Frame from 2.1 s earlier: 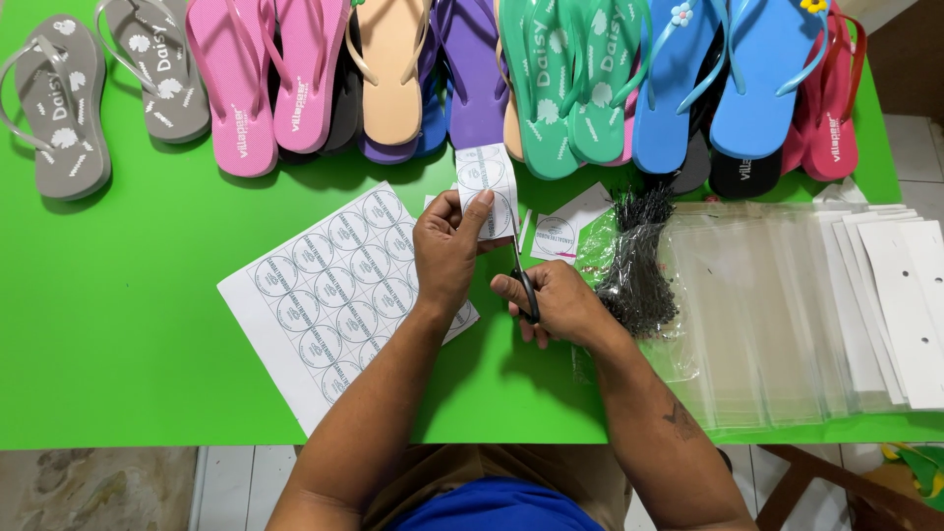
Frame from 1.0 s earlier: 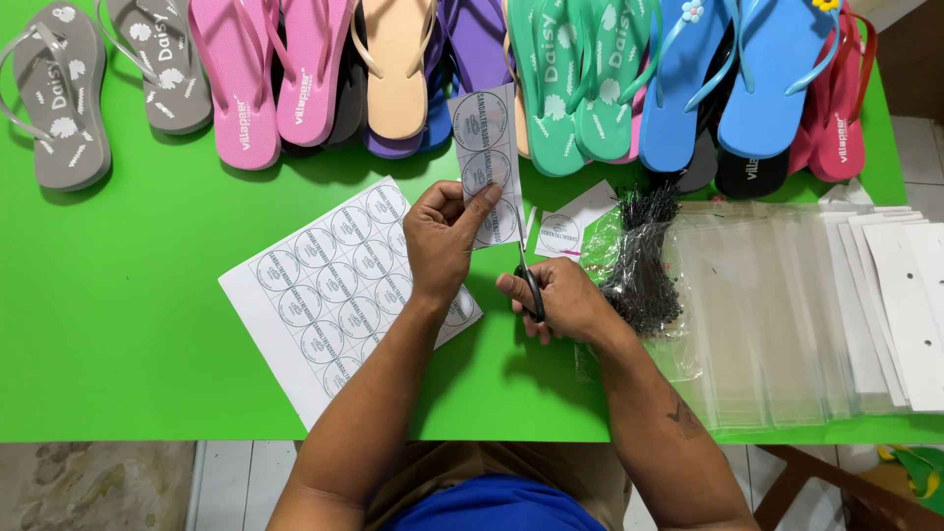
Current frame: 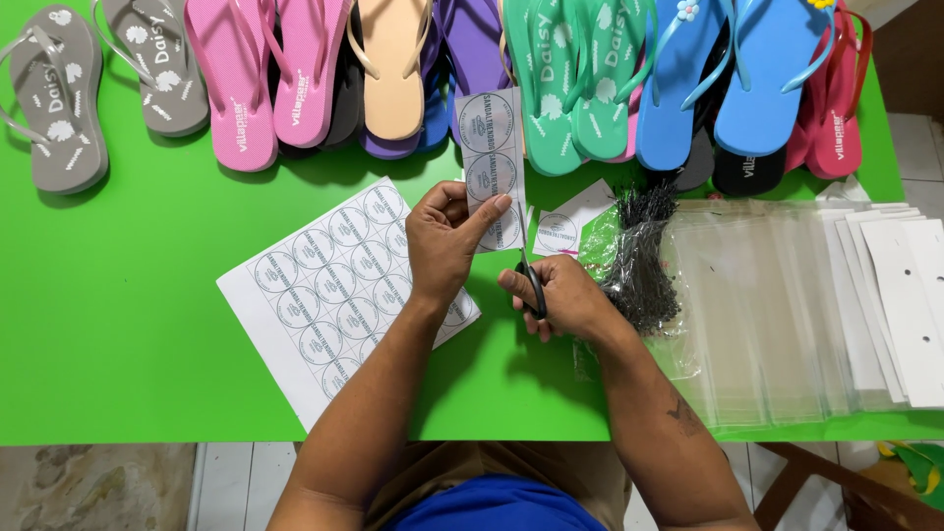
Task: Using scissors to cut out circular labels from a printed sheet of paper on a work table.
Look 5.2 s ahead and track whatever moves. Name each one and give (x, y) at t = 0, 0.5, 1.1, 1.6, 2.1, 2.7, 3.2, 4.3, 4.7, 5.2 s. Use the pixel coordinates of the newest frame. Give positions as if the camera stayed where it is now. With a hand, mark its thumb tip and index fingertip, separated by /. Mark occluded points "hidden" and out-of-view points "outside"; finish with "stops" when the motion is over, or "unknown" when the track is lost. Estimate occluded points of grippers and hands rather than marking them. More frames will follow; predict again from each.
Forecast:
paper strip of circular labels: (491, 170) (489, 169) (500, 174) (498, 175) (508, 180) (509, 180) (489, 197) (495, 199) (495, 199) (508, 210)
left hand: (517, 193)/(494, 194) (514, 193)/(491, 194) (520, 199)/(498, 196) (517, 201)/(497, 197) (524, 208)/(504, 203) (524, 207)/(504, 203) (508, 194)/(490, 185) (513, 197)/(491, 182) (513, 197)/(491, 183) (526, 215)/(507, 194)

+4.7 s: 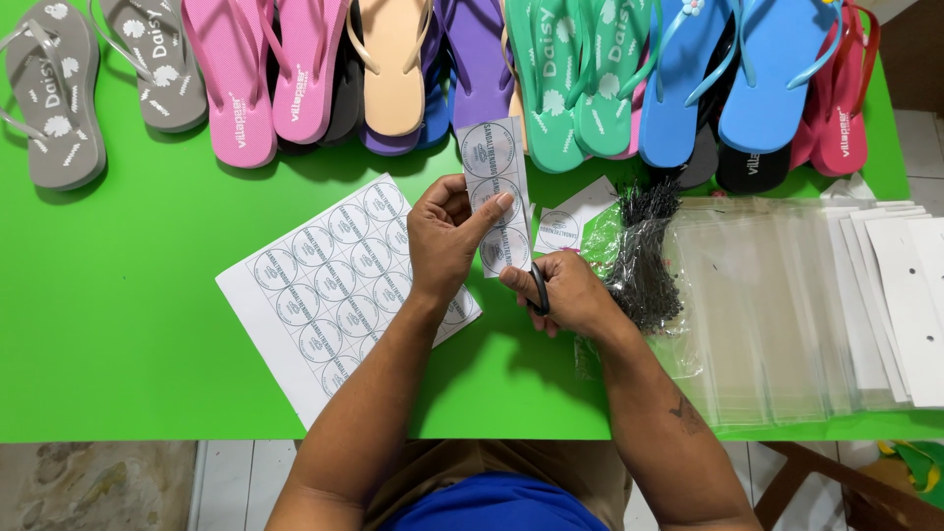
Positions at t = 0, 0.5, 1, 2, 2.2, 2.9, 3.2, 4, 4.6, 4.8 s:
black-handled scissors: (535, 271) (547, 271) (546, 291) (545, 271) (544, 271) stops
paper strip of circular labels: (497, 196) (509, 207) (501, 203) (518, 217) (519, 217) (515, 216) (513, 216) (511, 214) (507, 220) (510, 224)
left hand: (515, 194)/(493, 180) (529, 213)/(509, 191) (520, 203)/(500, 180) (538, 223)/(523, 189) (535, 219)/(520, 188) (534, 217)/(515, 189) (534, 216)/(514, 190) (533, 215)/(512, 188) (520, 202)/(499, 177) (523, 204)/(502, 179)

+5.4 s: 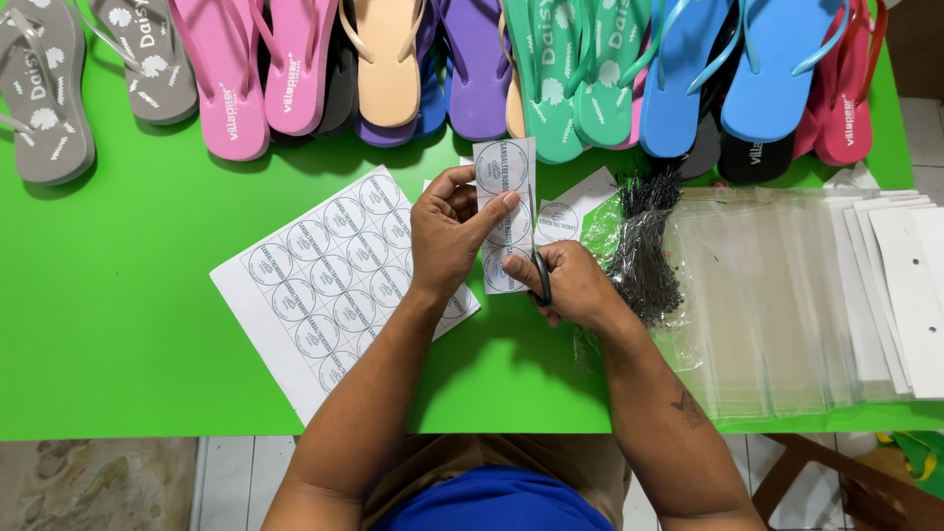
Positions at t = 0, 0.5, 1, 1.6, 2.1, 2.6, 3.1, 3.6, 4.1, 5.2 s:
paper strip of circular labels: (506, 215) (502, 216) (506, 226) (504, 225) (500, 227) (507, 234) (506, 233) (503, 234) (506, 242) (504, 243)

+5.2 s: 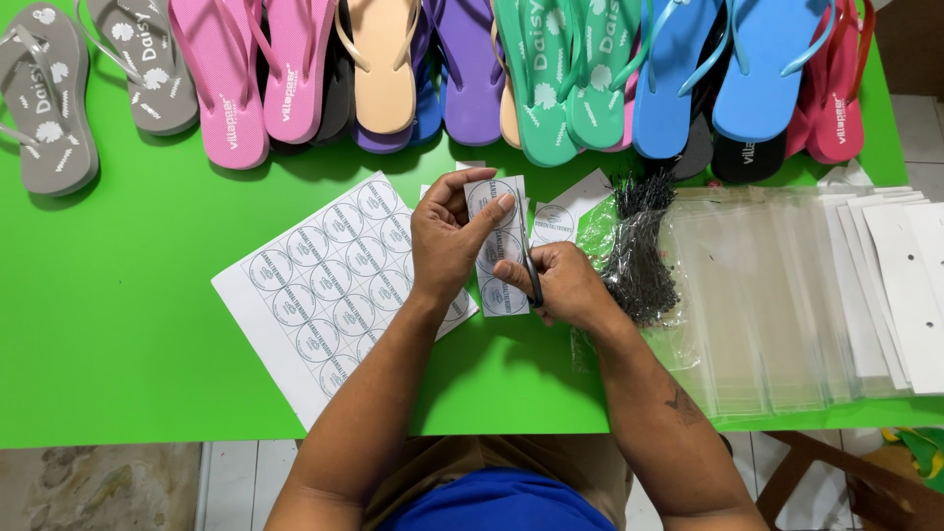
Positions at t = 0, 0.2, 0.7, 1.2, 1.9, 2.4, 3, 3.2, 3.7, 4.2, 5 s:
black-handled scissors: (529, 260) (529, 260) (530, 260) (529, 259) (528, 257) (530, 257) (541, 244) (574, 224) (648, 218) (645, 216) (523, 261)
paper strip of circular labels: (499, 245) (499, 247) (501, 248) (501, 249) (499, 250) (499, 251) (500, 248) (507, 260) (541, 222) (536, 181) (461, 165)
left hand: (511, 201)/(492, 171) (513, 204)/(492, 171) (508, 209)/(490, 180) (520, 209)/(501, 177) (518, 208)/(498, 175) (513, 215)/(495, 180) (514, 211)/(493, 175) (530, 229)/(509, 179) (530, 260)/(526, 213) (480, 193)/(499, 188) (481, 181)/(478, 184)
right hand: (490, 264)/(526, 296) (489, 262)/(526, 296) (491, 261)/(527, 295) (491, 260)/(525, 293) (489, 261)/(528, 295) (491, 262)/(527, 295) (499, 245)/(531, 281) (525, 222)/(535, 223) (603, 200)/(599, 201) (603, 199)/(610, 199) (504, 262)/(498, 283)

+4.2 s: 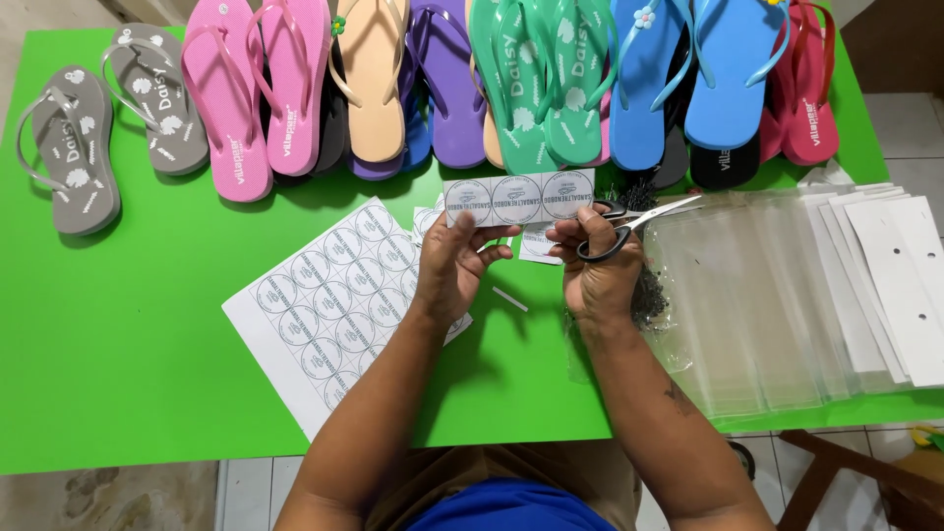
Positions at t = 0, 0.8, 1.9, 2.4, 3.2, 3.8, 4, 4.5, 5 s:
black-handled scissors: (625, 224) (511, 272) stops
paper strip of circular labels: (519, 198) (448, 186) (490, 207) (489, 206) (484, 203) stops
left hand: (466, 211)/(486, 205) (467, 200)/(465, 203) (513, 215)/(507, 217) (511, 216)/(506, 217) (510, 215)/(504, 215) (498, 210)/(492, 212) (494, 207)/(487, 212) (505, 212)/(494, 210) (502, 212)/(492, 211)
right hand: (584, 211)/(592, 211) (491, 275)/(490, 295) (492, 270)/(504, 294) (492, 268)/(504, 297) (487, 265)/(509, 302) (485, 273)/(509, 303) (482, 279)/(506, 307) (487, 270)/(507, 301) (485, 270)/(509, 302)

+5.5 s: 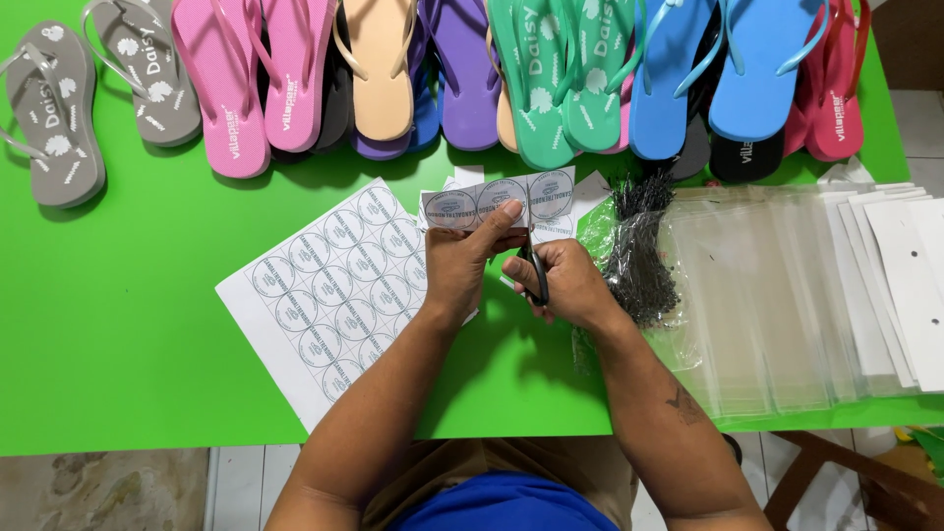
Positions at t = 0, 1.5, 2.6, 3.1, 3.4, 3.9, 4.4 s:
black-handled scissors: (533, 260) (533, 255) (478, 238) (555, 208) (558, 207) (585, 196) (498, 259)
paper strip of circular labels: (497, 201) (497, 205) (418, 206) (408, 188) (465, 196) (489, 179) (456, 156)
single square paper label: hidden (552, 199) (482, 200) (467, 218) stops
left hand: (522, 202)/(510, 199) (525, 207)/(510, 196) (453, 198)/(459, 230) (452, 175)/(443, 191) (512, 188)/(497, 198) (470, 185)/(470, 196) (433, 170)/(434, 175)
right hand: (500, 258)/(521, 291) (501, 256)/(520, 288) (453, 239)/(480, 287) (518, 204)/(516, 200) (508, 212)/(533, 189) (534, 193)/(565, 174) (473, 269)/(495, 298)

